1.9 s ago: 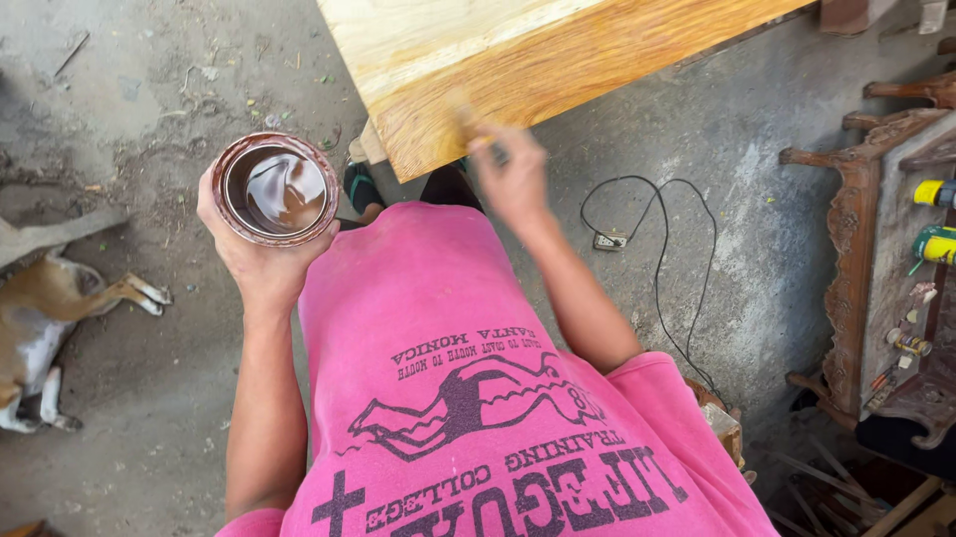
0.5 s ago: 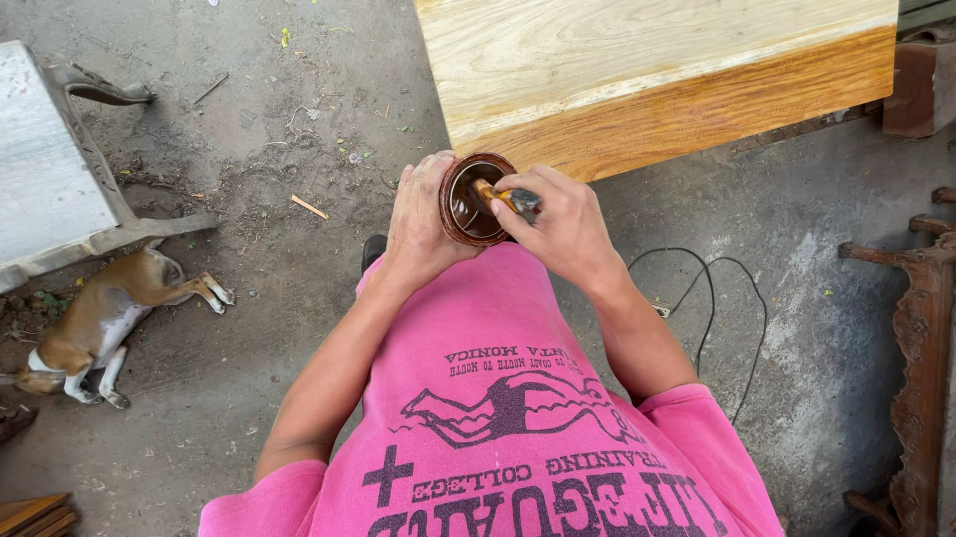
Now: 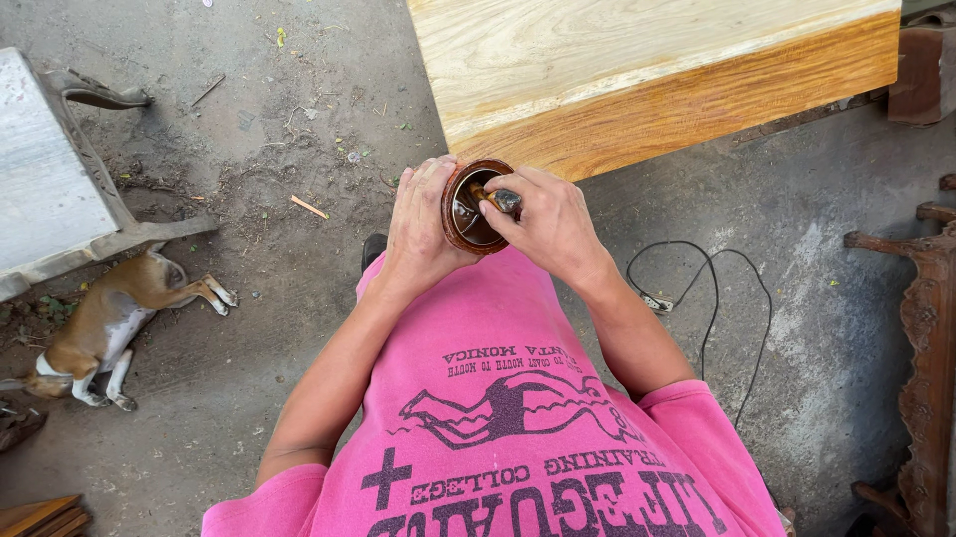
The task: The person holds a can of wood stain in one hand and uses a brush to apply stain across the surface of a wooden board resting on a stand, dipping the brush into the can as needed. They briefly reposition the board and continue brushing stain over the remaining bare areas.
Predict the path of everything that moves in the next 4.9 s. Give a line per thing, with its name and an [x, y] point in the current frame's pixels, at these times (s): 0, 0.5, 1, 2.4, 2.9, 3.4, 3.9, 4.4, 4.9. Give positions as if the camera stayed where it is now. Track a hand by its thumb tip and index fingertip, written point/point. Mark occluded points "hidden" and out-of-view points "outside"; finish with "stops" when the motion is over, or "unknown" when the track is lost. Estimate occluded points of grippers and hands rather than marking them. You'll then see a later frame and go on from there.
open can of wood stain: [481, 207] [456, 196] [421, 157] [319, 203] [324, 241] [330, 254] [331, 251] [336, 242] [336, 219]
yellow-handled paintbrush: [494, 197] [541, 201] [539, 153] [525, 21] [461, 24] outside [458, 68] [471, 91] [609, 68]
left hand: [496, 236]/[452, 165] [477, 229]/[442, 158] [456, 188]/[373, 112] [381, 221]/[265, 197] [385, 247]/[271, 240] [392, 255]/[277, 257] [392, 253]/[280, 254] [399, 253]/[283, 243] [397, 240]/[289, 213]
right hand: [483, 205]/[492, 187] [550, 196]/[555, 189] [544, 157]/[542, 145] [520, 20]/[522, 16] [457, 16]/[460, 13] outside [458, 73]/[455, 63] [462, 88]/[463, 83] [609, 61]/[611, 60]

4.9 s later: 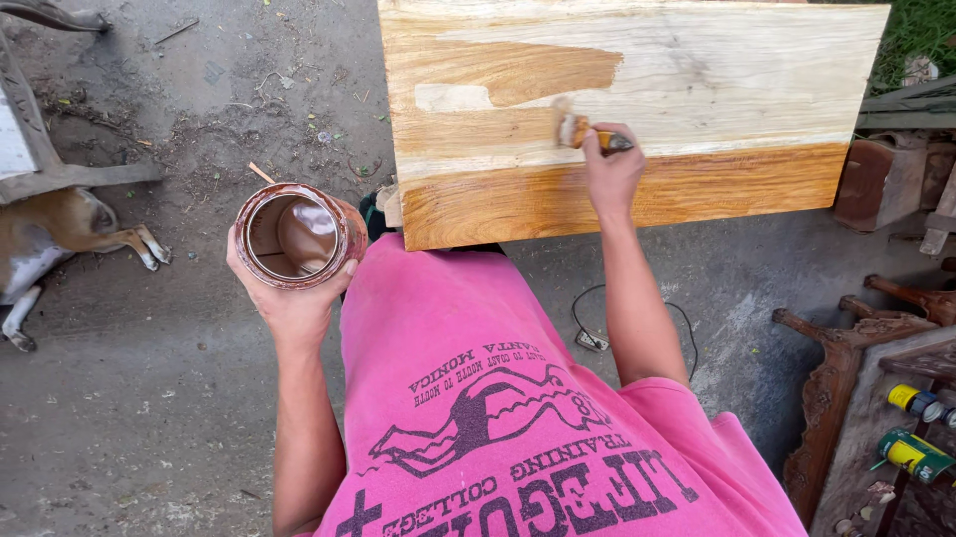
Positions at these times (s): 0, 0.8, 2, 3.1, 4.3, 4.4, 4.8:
open can of wood stain: [297, 236] [283, 239] [270, 258] [329, 231] [386, 252] stops
yellow-handled paintbrush: [590, 136] [596, 126] [515, 50] [617, 59] [653, 111] [610, 119] [567, 129]
left hand: [354, 265]/[250, 223] [343, 266]/[231, 222] [331, 279]/[212, 244] [385, 260]/[285, 214] [435, 277]/[346, 240] [438, 276]/[350, 238] [436, 279]/[341, 241]
right hand: [591, 130]/[593, 129] [597, 120]/[599, 119] [518, 31]/[518, 51] [620, 50]/[616, 55] [648, 113]/[653, 102] [606, 132]/[607, 116] [564, 144]/[561, 127]

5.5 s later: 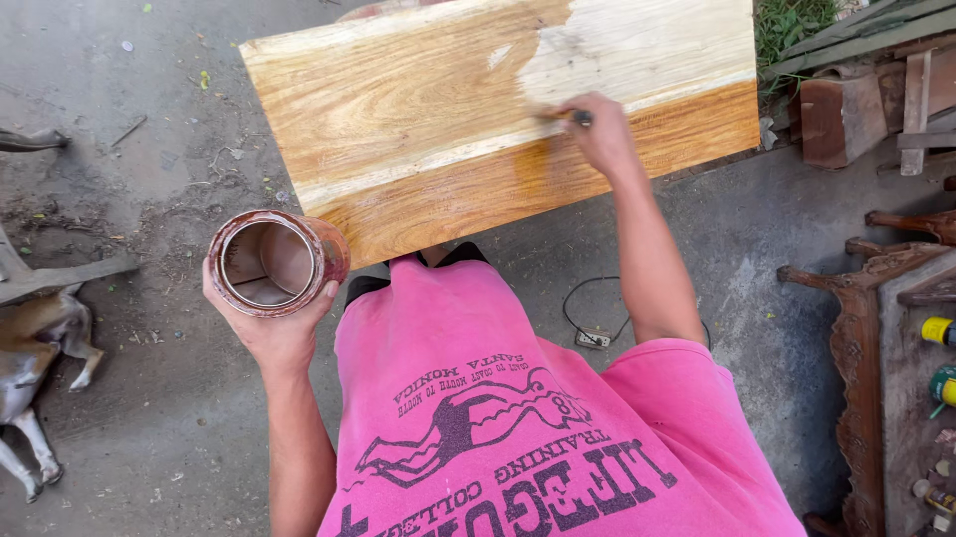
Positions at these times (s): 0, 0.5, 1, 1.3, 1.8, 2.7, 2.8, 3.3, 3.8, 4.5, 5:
open can of wood stain: [275, 263] [304, 252] [394, 224] [445, 214] [537, 183] [600, 170] [602, 169] [600, 173] [556, 167] [474, 209] [482, 203]
yellow-handled paintbrush: [563, 115] [583, 208] [626, 221] [639, 189] [698, 134] [624, 158] [624, 160] [634, 157] [636, 134] [699, 17] [563, 41]
left hand: [338, 288]/[222, 254] [353, 281]/[256, 232] [433, 270]/[363, 192] [480, 255]/[413, 180] [558, 221]/[507, 152] [598, 199]/[585, 137] [601, 198]/[588, 135] [596, 199]/[582, 139] [573, 196]/[531, 137] [512, 228]/[437, 198] [521, 224]/[446, 190]
right hand: [562, 126]/[556, 114] [594, 210]/[596, 203] [635, 222]/[638, 214] [647, 190]/[652, 179] [708, 137]/[707, 127] [616, 169]/[619, 149] [615, 169]/[618, 150] [626, 167]/[628, 147] [650, 123]/[642, 119] [707, 2]/[707, 1] [563, 38]/[563, 39]

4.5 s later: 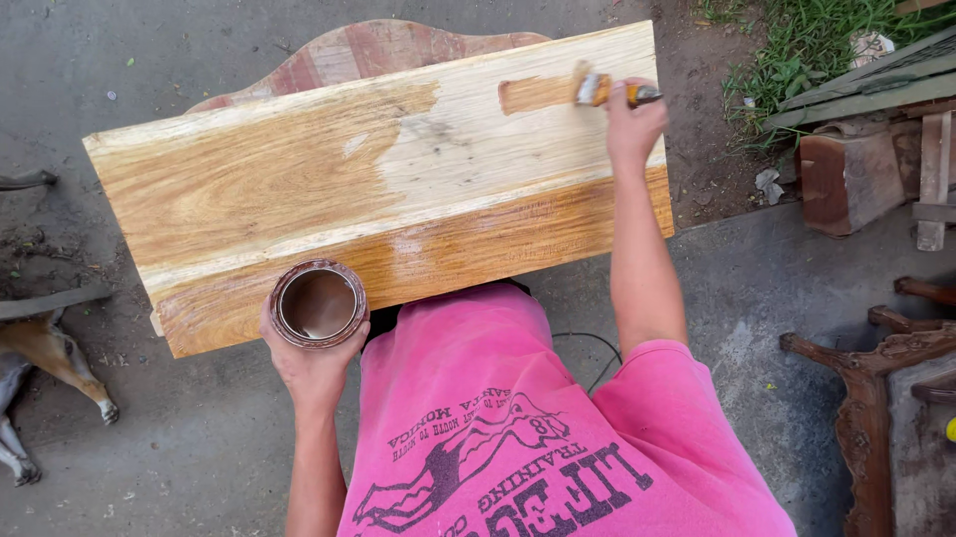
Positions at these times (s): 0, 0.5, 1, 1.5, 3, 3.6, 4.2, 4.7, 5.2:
open can of wood stain: [318, 303] [323, 300] [304, 312] [288, 321] [283, 311] [291, 314] [292, 306] [320, 293] [318, 296]
yellow-handled paintbrush: [612, 92] [458, 118] [485, 96] [358, 119] [560, 80] [666, 44] [699, 157] [675, 165] [619, 176]
left hand: [366, 322]/[273, 293] [372, 320]/[276, 288] [354, 328]/[258, 306] [340, 337]/[242, 310] [339, 331]/[234, 301] [346, 332]/[244, 302] [346, 325]/[247, 296] [367, 321]/[274, 275] [367, 321]/[273, 276]
right hand: [617, 78]/[620, 76] [455, 116]/[458, 115] [480, 86]/[484, 89] [348, 108]/[358, 115] [565, 65]/[564, 73] [682, 16]/[678, 29] [711, 149]/[705, 158] [688, 153]/[685, 160] [627, 169]/[622, 177]

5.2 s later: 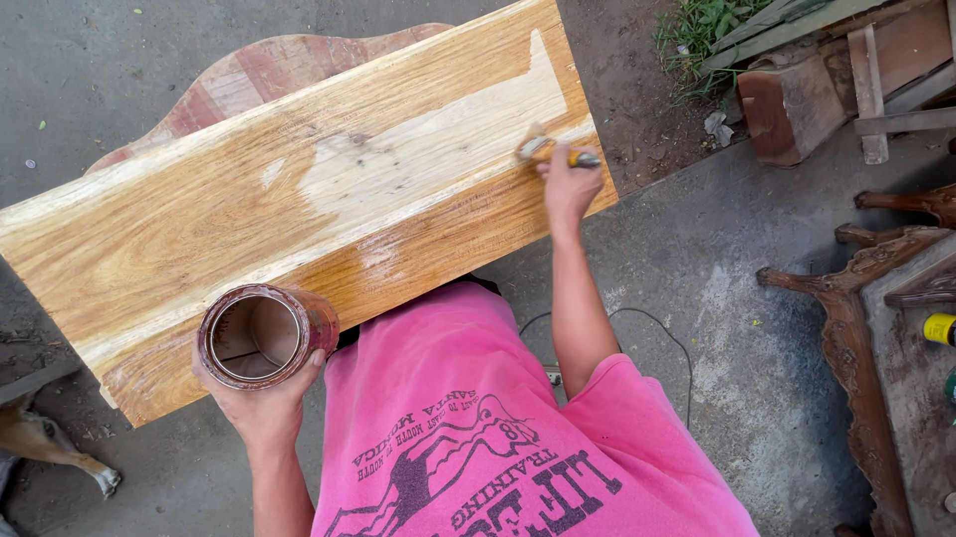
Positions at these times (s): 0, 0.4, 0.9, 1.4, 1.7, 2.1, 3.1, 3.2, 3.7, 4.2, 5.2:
open can of wood stain: [264, 336] [251, 343] [261, 351] [247, 372] [258, 357] [270, 334] [255, 396] [254, 393] [266, 329] [349, 293] [370, 302]
yellow-handled paintbrush: [556, 152] [596, 126] [537, 55] [578, 72] [575, 109] [445, 189] [332, 216] [361, 203] [541, 135] [422, 267] [383, 296]
left hand: [322, 350]/[211, 326] [313, 355]/[194, 336] [321, 363]/[208, 342] [309, 377]/[194, 372] [318, 366]/[211, 356] [332, 351]/[220, 331] [319, 391]/[202, 413] [318, 389]/[204, 410] [332, 345]/[212, 326] [390, 314]/[296, 278] [398, 318]/[314, 287]
right hand: [562, 144]/[559, 153] [592, 113]/[588, 121] [549, 30]/[551, 38] [569, 64]/[572, 66] [565, 103]/[568, 108] [447, 187]/[449, 187] [333, 226]/[330, 217] [364, 214]/[361, 205] [538, 143]/[539, 131] [432, 276]/[433, 256] [382, 308]/[374, 291]

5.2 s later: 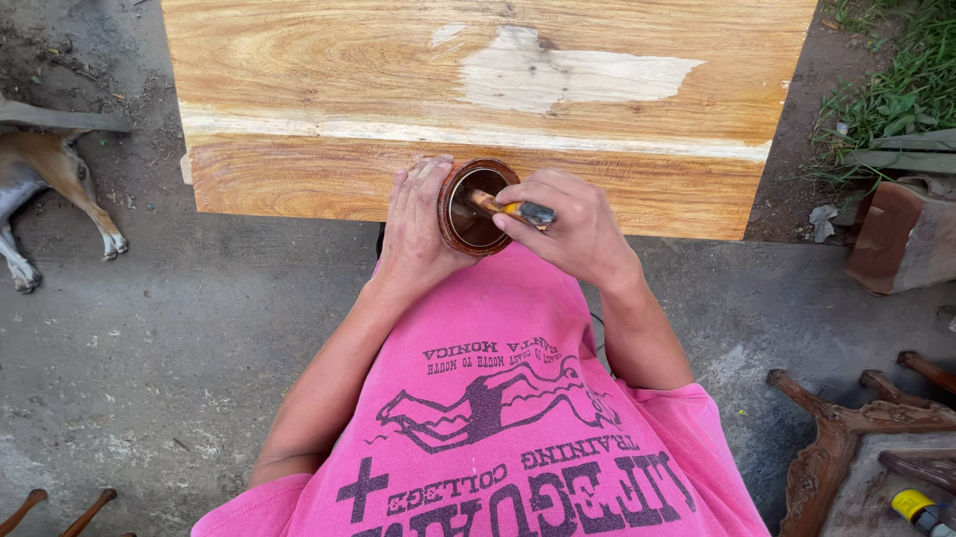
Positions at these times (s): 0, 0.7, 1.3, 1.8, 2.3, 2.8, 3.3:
open can of wood stain: [480, 207] [385, 183] [363, 197] [321, 198] [266, 194] [252, 190] [279, 175]
yellow-handled paintbrush: [508, 207] [547, 146] [728, 84] [610, 71] [438, 65] [501, 106] [500, 125]
left hand: [489, 237]/[445, 165] [425, 219]/[339, 152] [406, 233]/[318, 173] [379, 228]/[274, 173] [324, 229]/[216, 171] [310, 226]/[203, 168] [338, 219]/[232, 149]
right hand: [500, 218]/[503, 197] [555, 144]/[559, 136] [728, 76]/[733, 78] [609, 64]/[615, 62] [431, 55]/[440, 56] [494, 104]/[503, 104] [499, 130]/[508, 128]

